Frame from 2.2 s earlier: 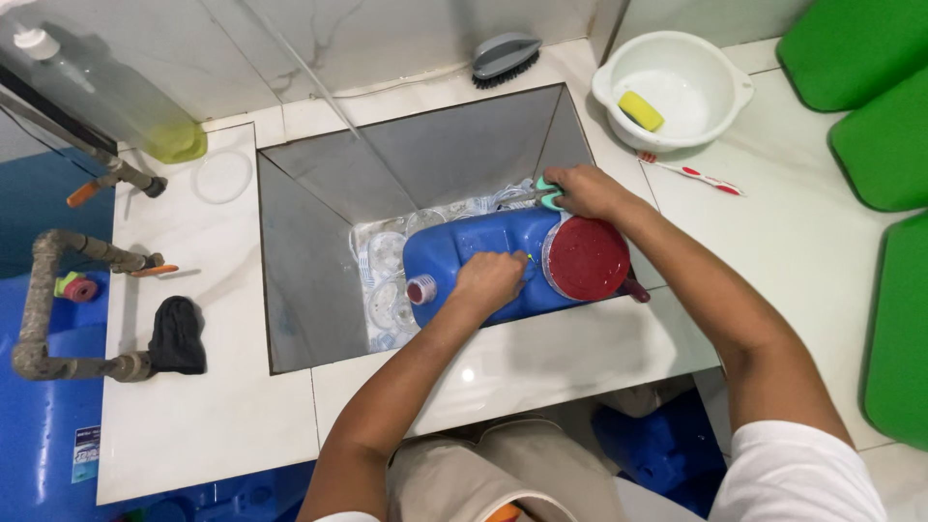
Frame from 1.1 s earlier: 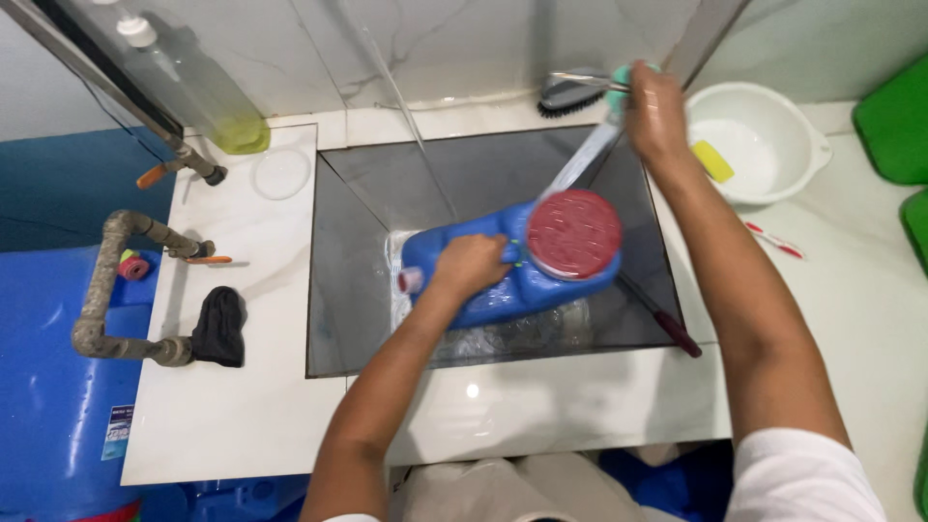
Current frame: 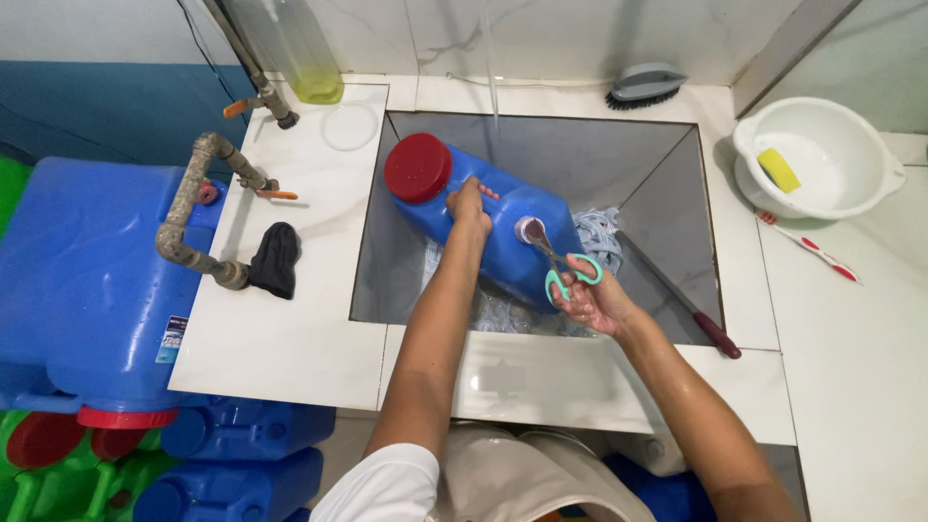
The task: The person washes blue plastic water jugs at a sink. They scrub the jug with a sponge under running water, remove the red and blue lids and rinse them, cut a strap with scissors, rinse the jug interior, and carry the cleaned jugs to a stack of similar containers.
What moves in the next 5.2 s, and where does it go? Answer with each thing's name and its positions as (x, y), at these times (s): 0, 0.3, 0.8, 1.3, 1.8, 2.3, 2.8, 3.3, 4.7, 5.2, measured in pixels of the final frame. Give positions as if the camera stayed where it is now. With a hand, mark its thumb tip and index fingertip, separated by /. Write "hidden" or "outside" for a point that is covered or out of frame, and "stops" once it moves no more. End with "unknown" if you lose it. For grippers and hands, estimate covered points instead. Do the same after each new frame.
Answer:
blue plastic water jug: (486, 225) (492, 229) (497, 224) (501, 224) (511, 227) (497, 228) (487, 236) (496, 233) (567, 232) (563, 224)
large red screw lid: (418, 167) (432, 164) (444, 163) (447, 169) (459, 170) (443, 176) (426, 192) (428, 194) (631, 168) (626, 156)
teal-handled scissors: (563, 264) (556, 253) (553, 266) (556, 273) (579, 254) (572, 250) (592, 241) (684, 231) (785, 296) (785, 296)
yellow sponge: (779, 170) (779, 170) (779, 170) (779, 170) (779, 170) (779, 170) (779, 170) (779, 170) (767, 148) (708, 113)
small clear plastic cap seal: (529, 229) (535, 250) (547, 259) (560, 269) (573, 279) (561, 276) (563, 258) (651, 249) hidden hidden
left hand: (477, 173)/(479, 178) (490, 184)/(493, 191) (509, 188)/(506, 189) (513, 197)/(512, 197) (527, 204)/(525, 208) (511, 207)/(509, 207) (498, 202)/(500, 206) (502, 199)/(502, 201) (575, 217)/(565, 191) (575, 206)/(558, 188)
right hand: (575, 253)/(563, 295) (571, 232)/(557, 262) (564, 273)/(560, 257) (570, 278)/(567, 263) (581, 264)/(591, 255) (571, 262)/(579, 252) (588, 251)/(601, 241) (667, 249)/(690, 255) (753, 144)/(758, 141) (689, 120)/(691, 106)

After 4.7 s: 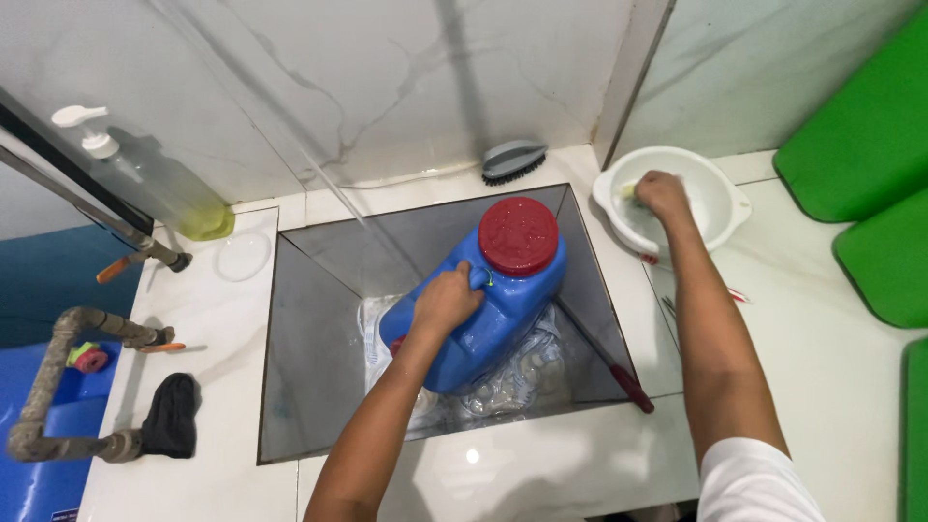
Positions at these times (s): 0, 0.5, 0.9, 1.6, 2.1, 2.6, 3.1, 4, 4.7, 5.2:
blue plastic water jug: (476, 309) (471, 301) (468, 312) (413, 337) (392, 334) (393, 339) (411, 339) (456, 307) (422, 336) (399, 349)
large red screw lid: (518, 235) (511, 224) (534, 237) (387, 272) (307, 291) (301, 297) (346, 289) (434, 361) (336, 389) (308, 414)
yellow sponge: (629, 191) (554, 180) (430, 262) (361, 321) (348, 317) (362, 257) (380, 238) (503, 216) (468, 251) (475, 268)
left hand: (478, 293)/(465, 269) (476, 281)/(459, 267) (492, 291)/(467, 287) (380, 329)/(370, 335) (319, 326)/(324, 351) (313, 335)/(313, 360) (329, 333)/(334, 343) (465, 282)/(438, 248) (420, 317)/(405, 297) (341, 319)/(334, 322)
right hand: (626, 185)/(632, 179) (556, 181)/(556, 167) (468, 245)/(471, 238) (413, 345)/(409, 324) (390, 334)/(381, 325) (388, 273)/(386, 265) (412, 266)/(422, 237) (507, 222)/(502, 217) (481, 246)/(468, 247) (471, 269)/(467, 273)

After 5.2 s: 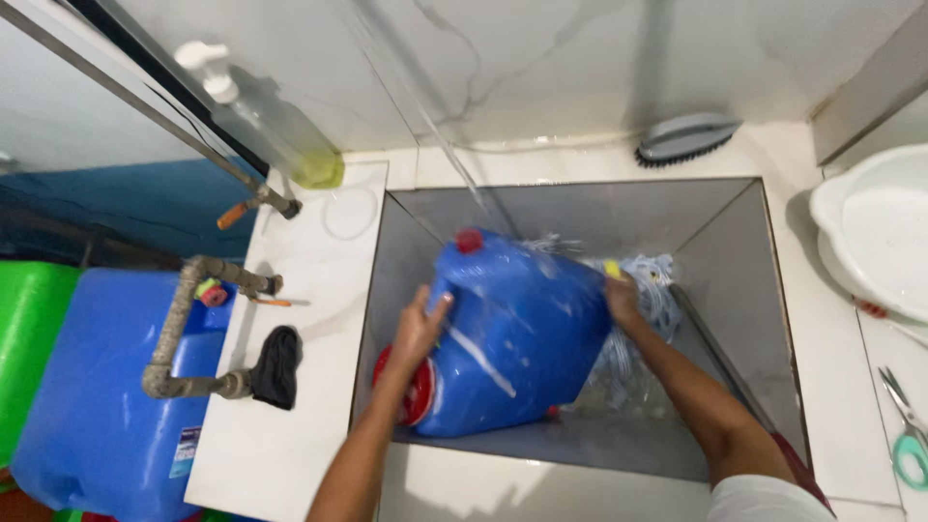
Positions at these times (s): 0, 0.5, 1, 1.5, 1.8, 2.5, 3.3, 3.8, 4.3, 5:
blue plastic water jug: (503, 336) (492, 344) (495, 340) (526, 338) (537, 318) (603, 313) (521, 309) (524, 306) (565, 295) (541, 296)
large red screw lid: (406, 386) (404, 398) (410, 397) (483, 364) (558, 326) (701, 273) (466, 222) (502, 211) (625, 219) (559, 212)
yellow sponge: (612, 270) (591, 309) (597, 304) (462, 288) (591, 294) (760, 258) (889, 240) stops
left hand: (449, 296)/(439, 293) (407, 289)/(410, 309) (409, 288)/(411, 305) (447, 287)/(419, 254) (491, 266)/(453, 245) (616, 300)/(585, 271) (476, 294)/(464, 297) (480, 271)/(465, 253) (548, 238)/(536, 209) (512, 249)/(490, 236)
right hand: (597, 258)/(589, 260) (572, 297)/(582, 295) (573, 289)/(589, 289) (475, 297)/(460, 288) (582, 302)/(586, 268) (768, 254)/(762, 236) (492, 164)/(487, 173) (499, 170)/(494, 177) (497, 168)/(496, 172) (509, 178)/(505, 187)

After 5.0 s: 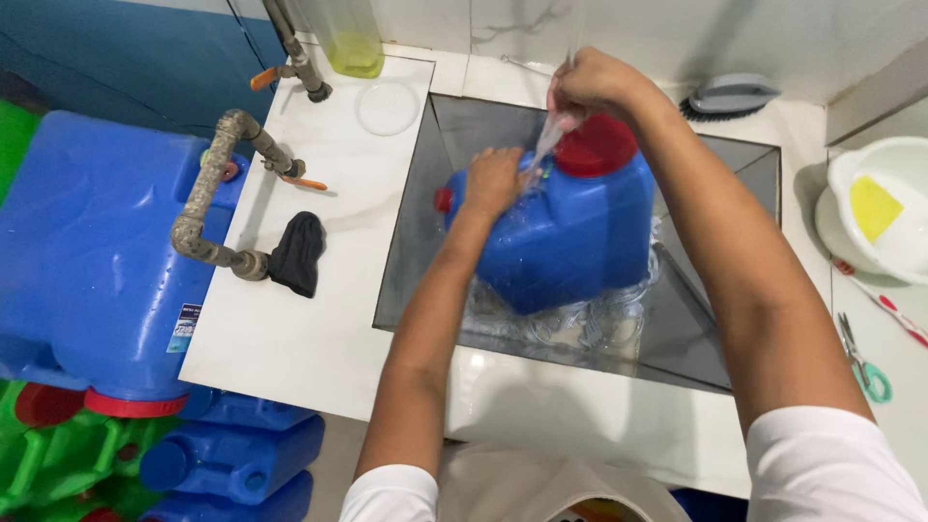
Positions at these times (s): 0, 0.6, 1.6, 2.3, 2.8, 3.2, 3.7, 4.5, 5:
blue plastic water jug: (558, 225) (535, 237) (598, 253) (583, 249) (572, 252) (568, 274) (558, 273) (560, 247) (548, 229)
large red screw lid: (594, 145) (516, 150) (704, 214) (668, 249) (655, 208) (562, 146) (557, 100) (537, 104) (358, 191)
left hand: (542, 173)/(519, 159) (494, 204)/(474, 205) (612, 227)/(607, 214) (581, 231)/(581, 217) (554, 241)/(554, 232) (559, 272)/(562, 259) (542, 271)/(541, 261) (545, 225)/(535, 208) (541, 206)/(518, 192)
right hand: (562, 98)/(555, 107) (552, 81)/(542, 84) (642, 226)/(647, 181) (660, 295)/(606, 229) (630, 228)/(586, 173) (565, 104)/(570, 114) (545, 139)/(539, 123) (545, 86)/(544, 75) (382, 225)/(366, 209)

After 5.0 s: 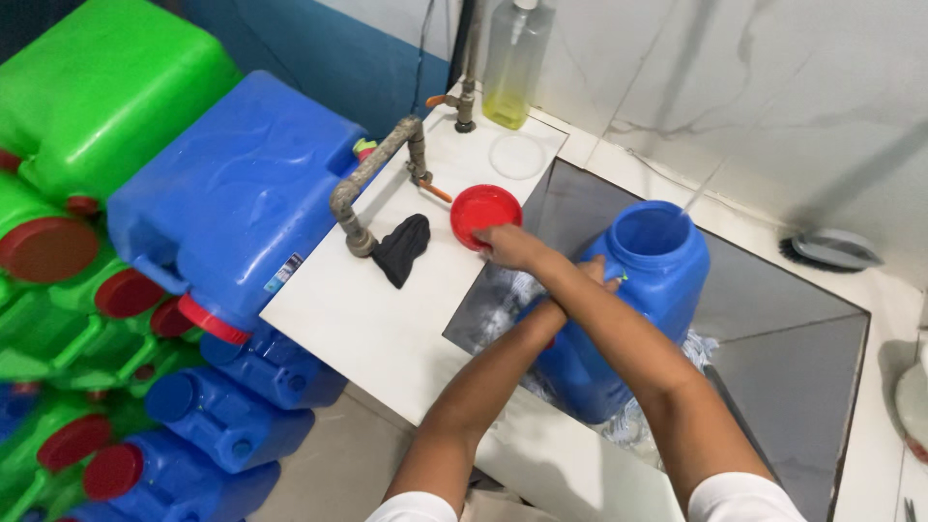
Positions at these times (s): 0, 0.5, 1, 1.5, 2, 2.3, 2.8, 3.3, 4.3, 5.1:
blue plastic water jug: (621, 312) (609, 311) (637, 308) (627, 315) (616, 333) (615, 320) (601, 315) (608, 294) (657, 280) (616, 323)
left hand: (622, 289)/(602, 269) (615, 263)/(595, 278) (643, 259)/(635, 227) (602, 290)/(592, 291) (585, 341)/(579, 321) (570, 309)/(570, 289) (631, 275)/(607, 277) (649, 245)/(628, 245) (638, 210)/(627, 192) (605, 299)/(585, 289)
right hand: (477, 253)/(467, 235) (678, 207)/(668, 214) (682, 198)/(673, 204) (677, 201)/(678, 211) (679, 183)/(666, 188) (732, 279)/(730, 269) (703, 348)/(715, 344) (701, 340)/(697, 332) (741, 352)/(725, 367) (600, 234)/(620, 251)

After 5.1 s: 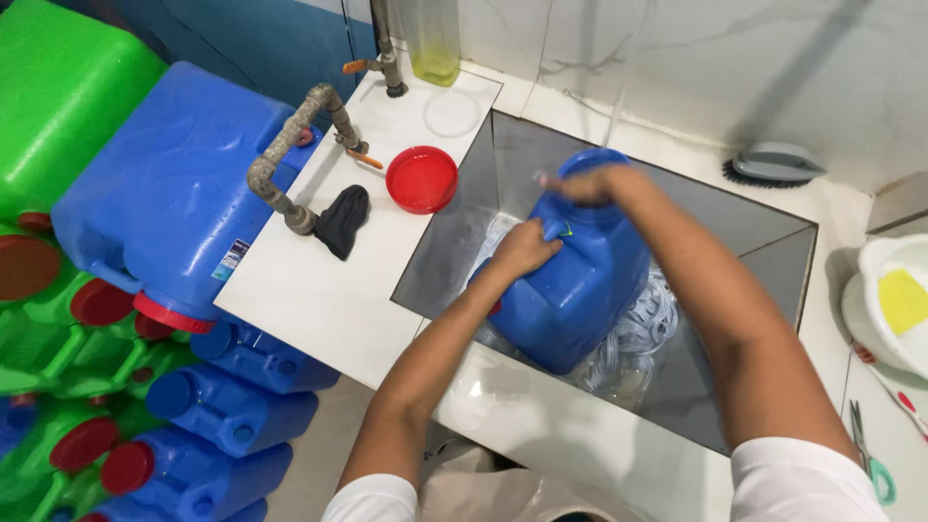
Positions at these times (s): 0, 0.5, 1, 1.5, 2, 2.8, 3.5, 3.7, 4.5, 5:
blue plastic water jug: (573, 268) (571, 264) (586, 264) (559, 181) (497, 52) (568, 109) (752, 208) (760, 220) (739, 212) (742, 217)
orange valve lever: (367, 160) (367, 160) (367, 160) (367, 160) (367, 160) (367, 160) (366, 143) (352, 127) (336, 120) (330, 121)
left hand: (559, 246)/(540, 239) (563, 218)/(540, 218) (591, 190)/(571, 197) (476, 233)/(495, 248) (291, 184)/(333, 171) (338, 191)/(383, 180) (370, 118)/(373, 120) (355, 100)/(353, 94) (349, 118)/(332, 101) (354, 118)/(327, 96)
right hand: (544, 181)/(571, 197) (591, 133)/(581, 144) (587, 225)/(588, 165) (567, 70)/(584, 13) outside outside (654, 244)/(660, 227) (650, 251)/(655, 234) (646, 257)/(651, 239) (644, 262)/(647, 245)

